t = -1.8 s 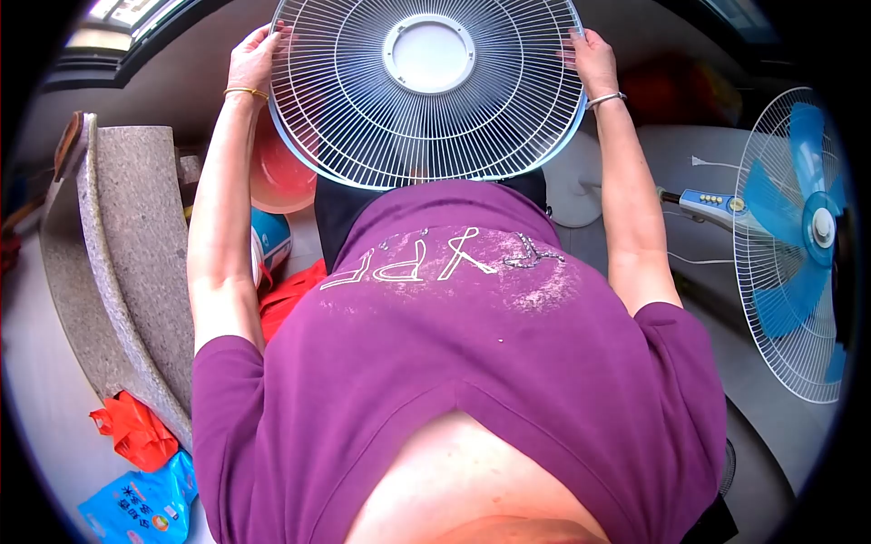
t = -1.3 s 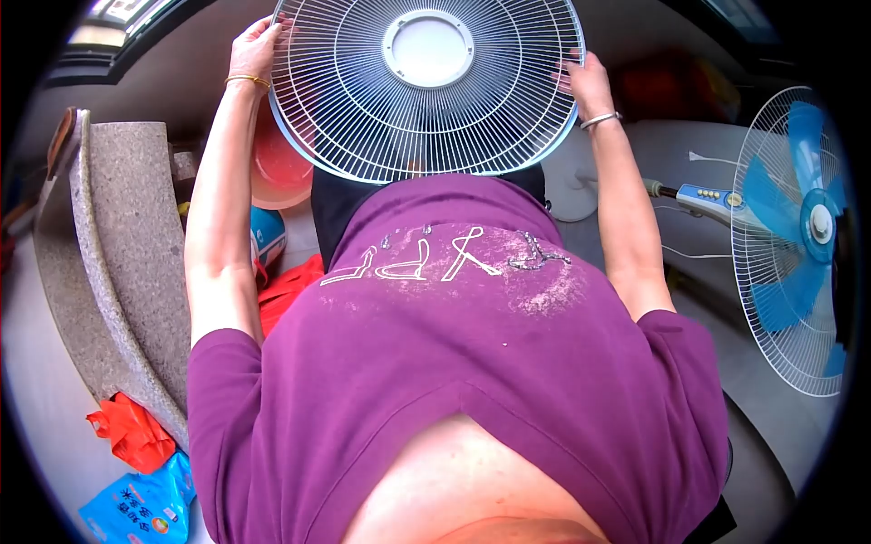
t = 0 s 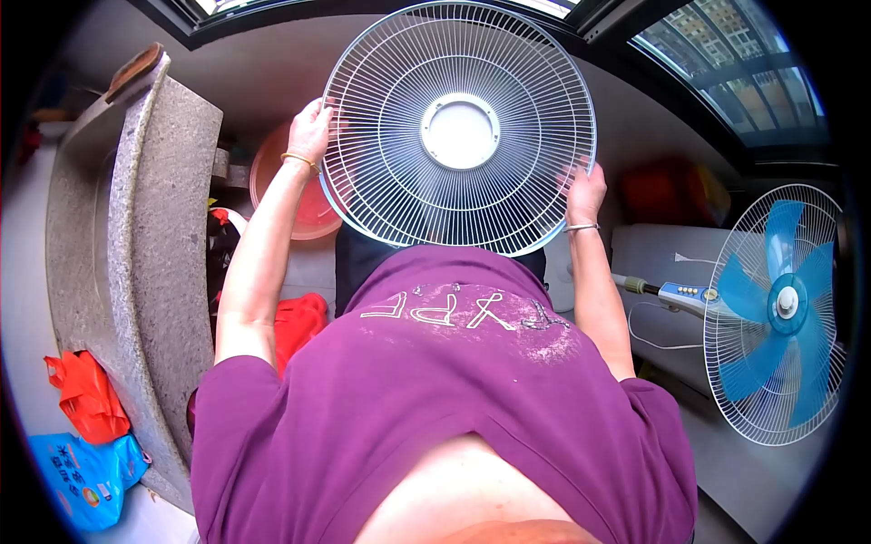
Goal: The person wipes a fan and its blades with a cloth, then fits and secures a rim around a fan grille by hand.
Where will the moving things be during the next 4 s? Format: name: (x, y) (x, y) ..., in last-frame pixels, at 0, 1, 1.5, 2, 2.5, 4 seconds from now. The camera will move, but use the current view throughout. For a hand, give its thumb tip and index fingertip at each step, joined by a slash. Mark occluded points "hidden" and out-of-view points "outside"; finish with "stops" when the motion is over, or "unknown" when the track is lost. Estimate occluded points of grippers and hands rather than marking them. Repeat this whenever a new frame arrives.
round white wire fan grille with rim: (460, 131) (453, 112) (445, 123) (450, 128) (450, 139) (509, 117)
left hand: (330, 106)/(336, 98) (327, 100)/(332, 94) (321, 139)/(329, 135) (354, 173)/(344, 151) (357, 182)/(358, 164) (442, 207)/(421, 174)

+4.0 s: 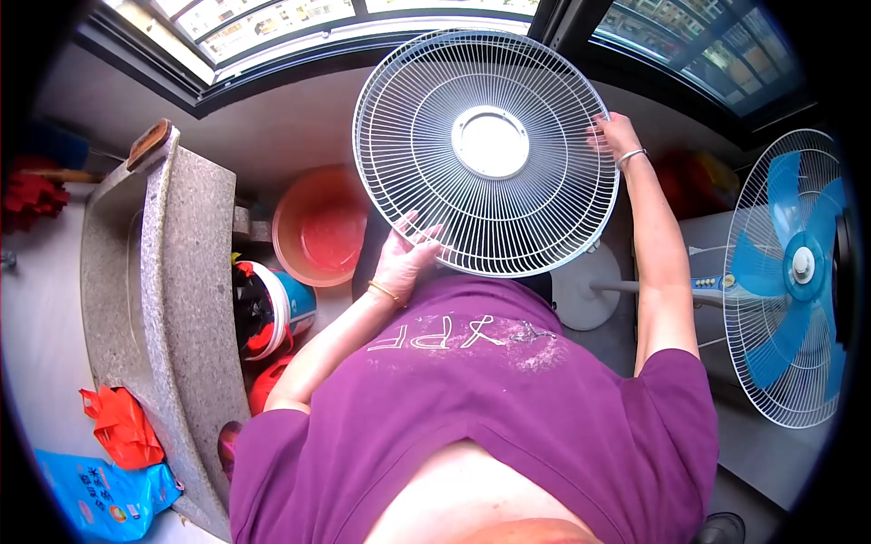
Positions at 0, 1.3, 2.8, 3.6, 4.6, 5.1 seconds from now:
round white wire fan grille with rim: (489, 144) (470, 161) (456, 155) (457, 154) (445, 153) (437, 154)
left hand: (433, 241)/(415, 212) (330, 117)/(343, 121) (359, 65)/(361, 71) (359, 73)/(352, 75) (406, 21)/(397, 32) (350, 51)/(353, 59)
right hand: (597, 116)/(592, 120) (571, 118)/(567, 120) (560, 106)/(554, 106) (565, 100)/(559, 100) (553, 80)/(547, 80) (544, 74)/(538, 75)

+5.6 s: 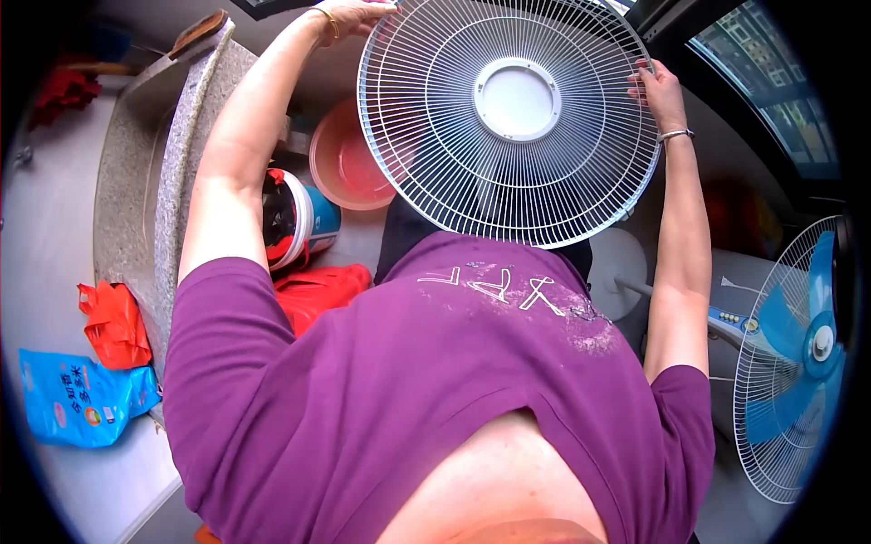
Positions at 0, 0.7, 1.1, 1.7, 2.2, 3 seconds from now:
round white wire fan grille with rim: (516, 101) (515, 103) (517, 101) (521, 92) (520, 102) (534, 98)
left hand: (396, 6)/(400, 9) (399, 11)/(386, 12) (402, 4)/(398, 8) outside outside outside
right hand: (640, 66)/(634, 63) (639, 69)/(633, 66) (643, 72)/(636, 71) (655, 59)/(643, 70) (641, 72)/(632, 84) (626, 27)/(620, 35)

